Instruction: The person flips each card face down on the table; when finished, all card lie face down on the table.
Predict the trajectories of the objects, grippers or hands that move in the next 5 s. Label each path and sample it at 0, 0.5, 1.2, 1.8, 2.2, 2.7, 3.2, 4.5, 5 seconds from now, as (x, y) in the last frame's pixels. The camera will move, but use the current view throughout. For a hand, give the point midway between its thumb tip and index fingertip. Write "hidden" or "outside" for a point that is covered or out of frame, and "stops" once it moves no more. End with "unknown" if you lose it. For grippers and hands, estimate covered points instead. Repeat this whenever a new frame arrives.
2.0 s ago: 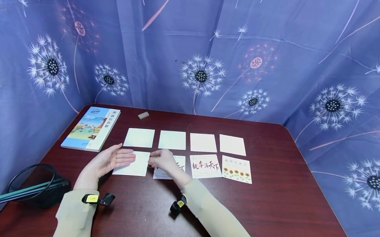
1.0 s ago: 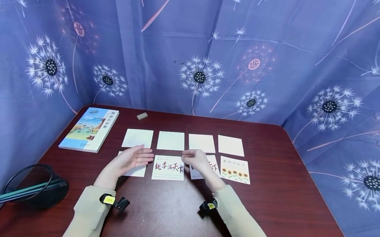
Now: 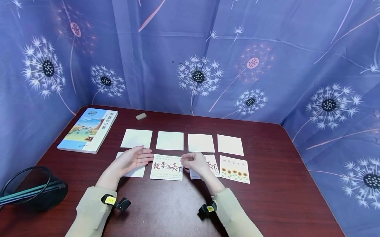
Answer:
white card with red calligraphy: (167, 167) (167, 166) (167, 166) (165, 164) (164, 163) (165, 158) (163, 158) (168, 160) (166, 164)
left hand: (150, 149) (151, 148) (157, 153) (156, 152) (154, 149) (154, 146) (154, 143) (161, 148) (161, 152)
right hand: (183, 160) (183, 160) (183, 160) (169, 159) (161, 156) (163, 151) (162, 146) (181, 154) (181, 159)

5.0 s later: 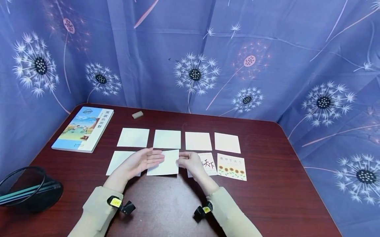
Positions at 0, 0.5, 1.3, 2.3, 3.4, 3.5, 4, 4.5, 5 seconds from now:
left hand: (159, 150) (159, 152) (177, 153) (182, 150) (187, 155) (187, 155) (187, 155) (187, 153) (189, 148)
right hand: (179, 158) (182, 159) (204, 152) (214, 156) (214, 156) (214, 156) (206, 155) (197, 154) (199, 150)

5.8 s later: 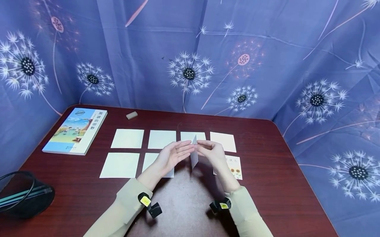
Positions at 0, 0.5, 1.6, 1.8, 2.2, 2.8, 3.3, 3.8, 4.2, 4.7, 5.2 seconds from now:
white card with red calligraphy: (194, 153) (193, 155) (194, 161) stops
left hand: (187, 141) (190, 145) (189, 154) (189, 155) (190, 158) (191, 159) (203, 154) (211, 152) (211, 153) (212, 153) (216, 155)
right hand: (198, 143) (206, 149) (209, 156) (209, 156) (210, 156) (212, 155) (226, 153) (238, 158) stops

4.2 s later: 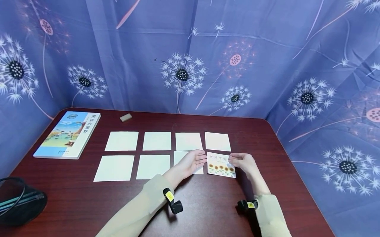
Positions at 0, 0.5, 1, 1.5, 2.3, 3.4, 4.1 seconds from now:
white card with sunflowers: (221, 165) (222, 164) (223, 164) (222, 164) (220, 159) (219, 150) (220, 161)
left hand: (206, 153) (207, 153) (210, 154) (211, 155) (212, 148) (216, 142) (201, 147)
right hand: (232, 158) (231, 158) (232, 158) (230, 157) (220, 151) (230, 144) (233, 156)

